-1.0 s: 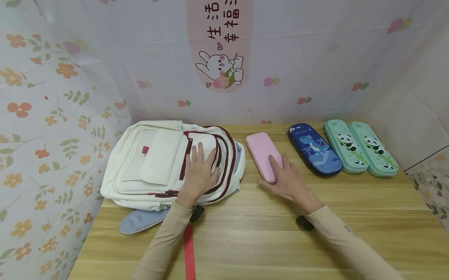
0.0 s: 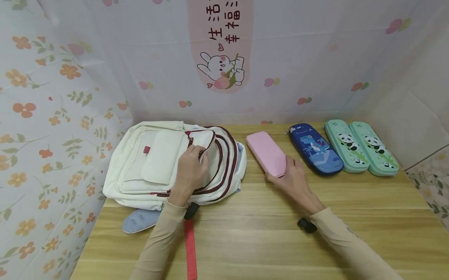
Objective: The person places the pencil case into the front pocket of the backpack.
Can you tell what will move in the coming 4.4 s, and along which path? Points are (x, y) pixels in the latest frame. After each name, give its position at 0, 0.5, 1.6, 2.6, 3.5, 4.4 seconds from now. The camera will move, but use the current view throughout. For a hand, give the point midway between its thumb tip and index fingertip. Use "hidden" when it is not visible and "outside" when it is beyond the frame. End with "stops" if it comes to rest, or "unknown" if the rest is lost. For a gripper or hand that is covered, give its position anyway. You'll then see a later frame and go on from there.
pink pencil case: (267, 154) (260, 145) (220, 156) (195, 162) (190, 173) (196, 173)
left hand: (207, 152) (198, 147) (181, 142) (177, 143) (179, 144) (185, 148)
right hand: (279, 166) (273, 158) (237, 162) (210, 163) (196, 173) (230, 148)

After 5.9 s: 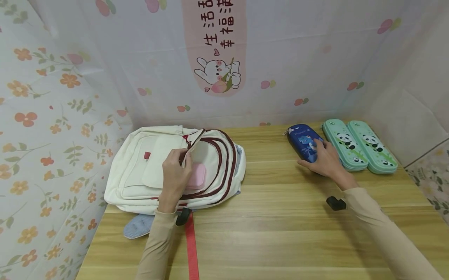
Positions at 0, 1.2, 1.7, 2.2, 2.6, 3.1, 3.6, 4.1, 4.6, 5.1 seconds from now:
dark blue pencil case: (311, 147) (306, 144) (279, 136) (248, 142) (232, 148) (218, 150) (211, 149) (208, 149) (203, 150) (199, 152)
right hand: (311, 150) (317, 156) (295, 147) (267, 148) (252, 151) (238, 149) (232, 148) (225, 147) (220, 151) (210, 153)

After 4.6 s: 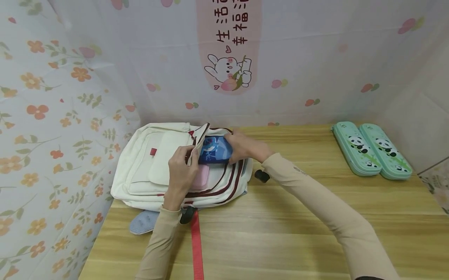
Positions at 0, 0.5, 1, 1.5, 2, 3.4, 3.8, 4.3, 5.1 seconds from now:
mint green panda pencil case: (357, 148) (357, 148) (357, 148) (357, 148) (357, 148) (354, 145) (352, 144) (342, 138) (266, 141)
left hand: (197, 149) (199, 150) (200, 150) (199, 150) (200, 151) (163, 148) (161, 146) stops
right hand: (228, 150) (218, 152) (212, 153) (216, 150) (234, 144) (365, 161) (362, 164) (352, 156) (284, 149)

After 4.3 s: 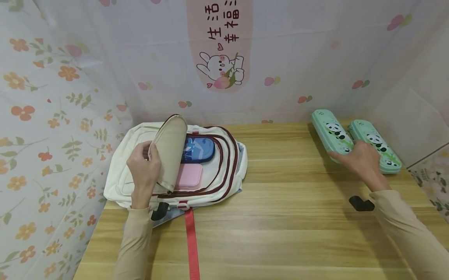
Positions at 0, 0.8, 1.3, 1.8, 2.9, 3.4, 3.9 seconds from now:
mint green panda pencil case: (334, 135) (259, 139) (222, 152) (214, 157) (195, 162) (190, 163) (190, 163)
left hand: (154, 144) (154, 144) (154, 144) (157, 140) (162, 137) stops
right hand: (343, 152) (277, 147) (244, 156) (237, 158) (210, 161) (201, 162) (201, 163)

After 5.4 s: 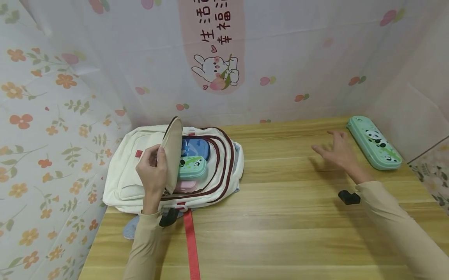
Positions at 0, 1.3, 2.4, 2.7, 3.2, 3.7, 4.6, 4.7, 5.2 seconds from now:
mint green panda pencil case: (375, 142) (372, 141) (303, 131) (278, 131) (247, 137) (218, 145) (206, 142) (205, 142) (198, 144)
left hand: (164, 147) (164, 147) (163, 147) (163, 147) (165, 147) (168, 146) (175, 144) (176, 144) (179, 145)
right hand: (325, 139) (387, 158) (325, 144) (302, 142) (271, 144) (243, 147) (233, 139) (232, 139) (215, 144)

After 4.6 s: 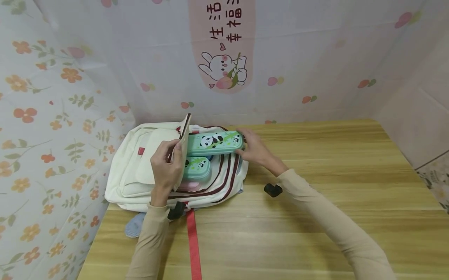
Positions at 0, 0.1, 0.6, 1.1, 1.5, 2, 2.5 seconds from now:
mint green panda pencil case: (213, 142) (211, 142) (204, 144) (201, 145) (209, 146) hidden hidden
left hand: (181, 143) (182, 143) (185, 144) (186, 144) (204, 149) (219, 163) (219, 160)
right hand: (238, 140) (237, 139) (220, 144) (211, 145) (212, 145) (239, 138) (248, 139)

